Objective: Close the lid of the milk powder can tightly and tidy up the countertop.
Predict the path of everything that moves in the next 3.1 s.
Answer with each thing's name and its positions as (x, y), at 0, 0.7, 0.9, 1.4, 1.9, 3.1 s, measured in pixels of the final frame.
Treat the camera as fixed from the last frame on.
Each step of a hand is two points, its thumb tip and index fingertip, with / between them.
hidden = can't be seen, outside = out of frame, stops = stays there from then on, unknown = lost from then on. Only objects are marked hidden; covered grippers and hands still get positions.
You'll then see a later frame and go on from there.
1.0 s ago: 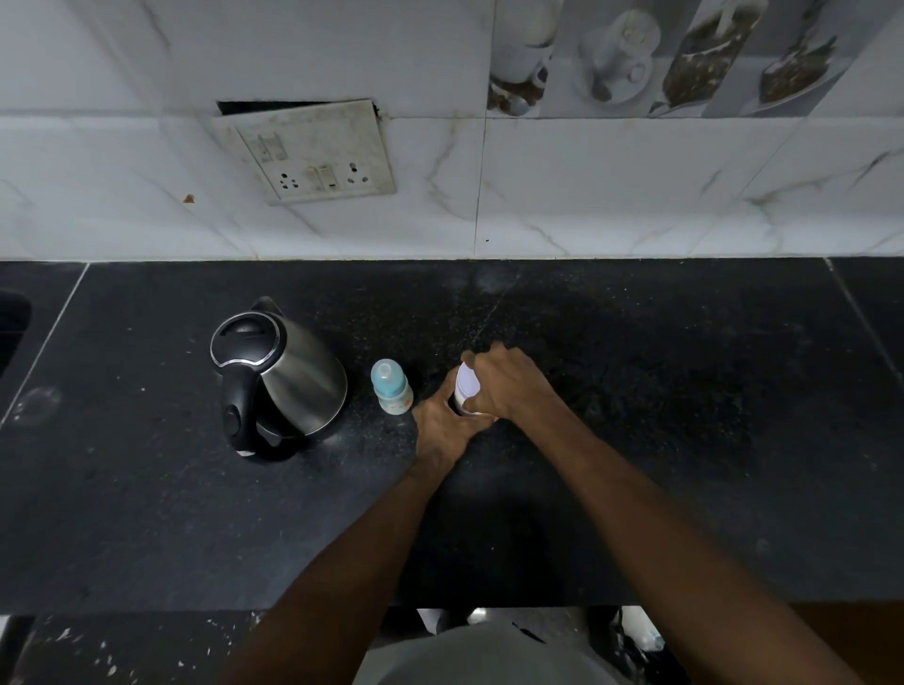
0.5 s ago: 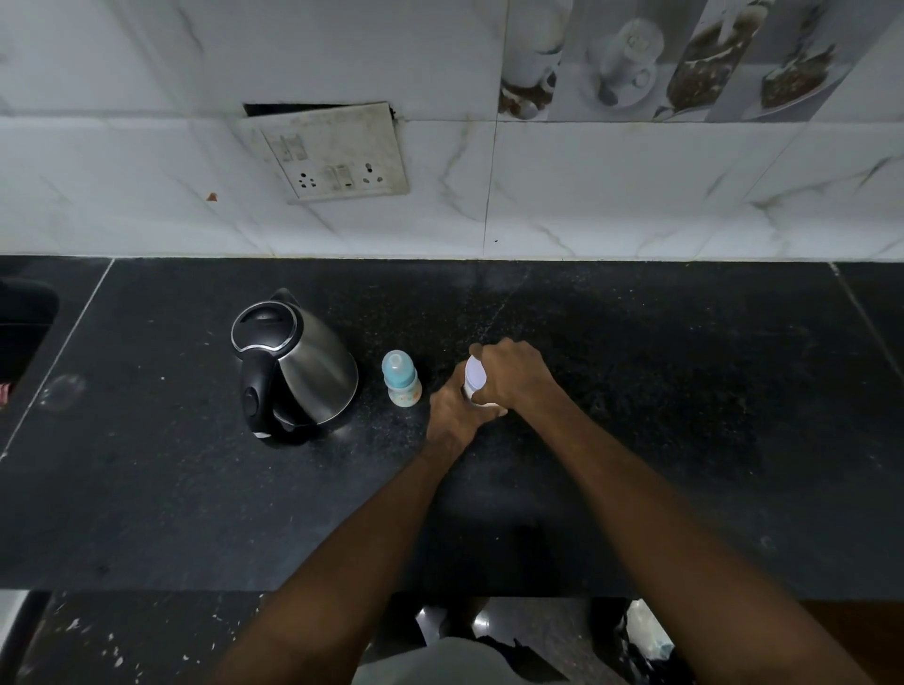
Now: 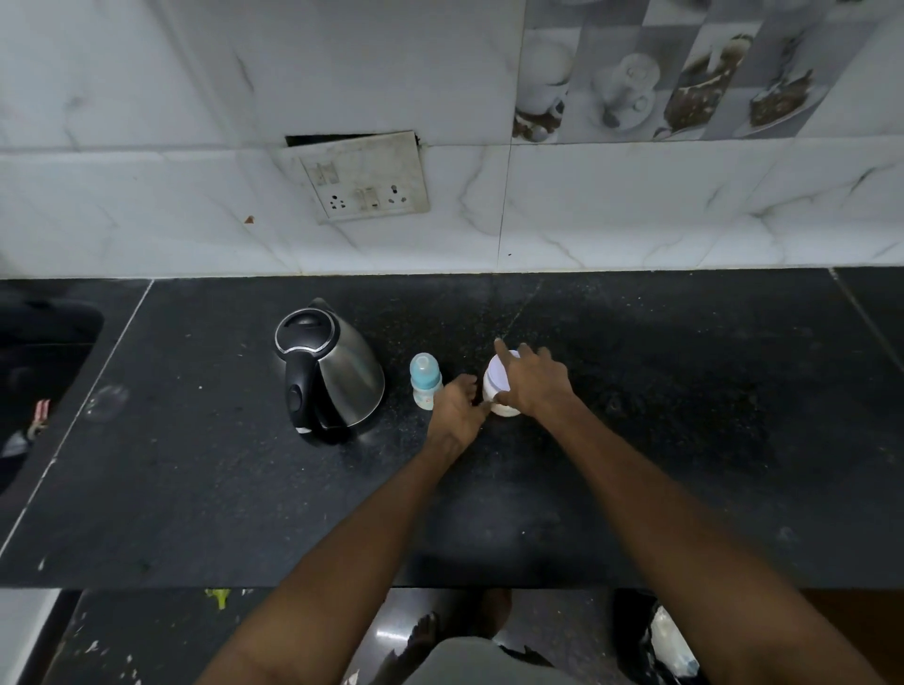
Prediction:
white milk powder can with lavender lid: (504, 384) (471, 388) (471, 388) (478, 391) stops
left hand: (489, 407)/(476, 385) (398, 434)/(402, 424) (399, 434)/(403, 423) (394, 413)/(401, 402) (327, 397)/(274, 357) (309, 374)/(291, 349)
right hand: (495, 400)/(502, 337) (472, 398)/(482, 353) (474, 395)/(483, 350) (491, 403)/(479, 345) (347, 403)/(370, 337) (360, 375)/(367, 358)

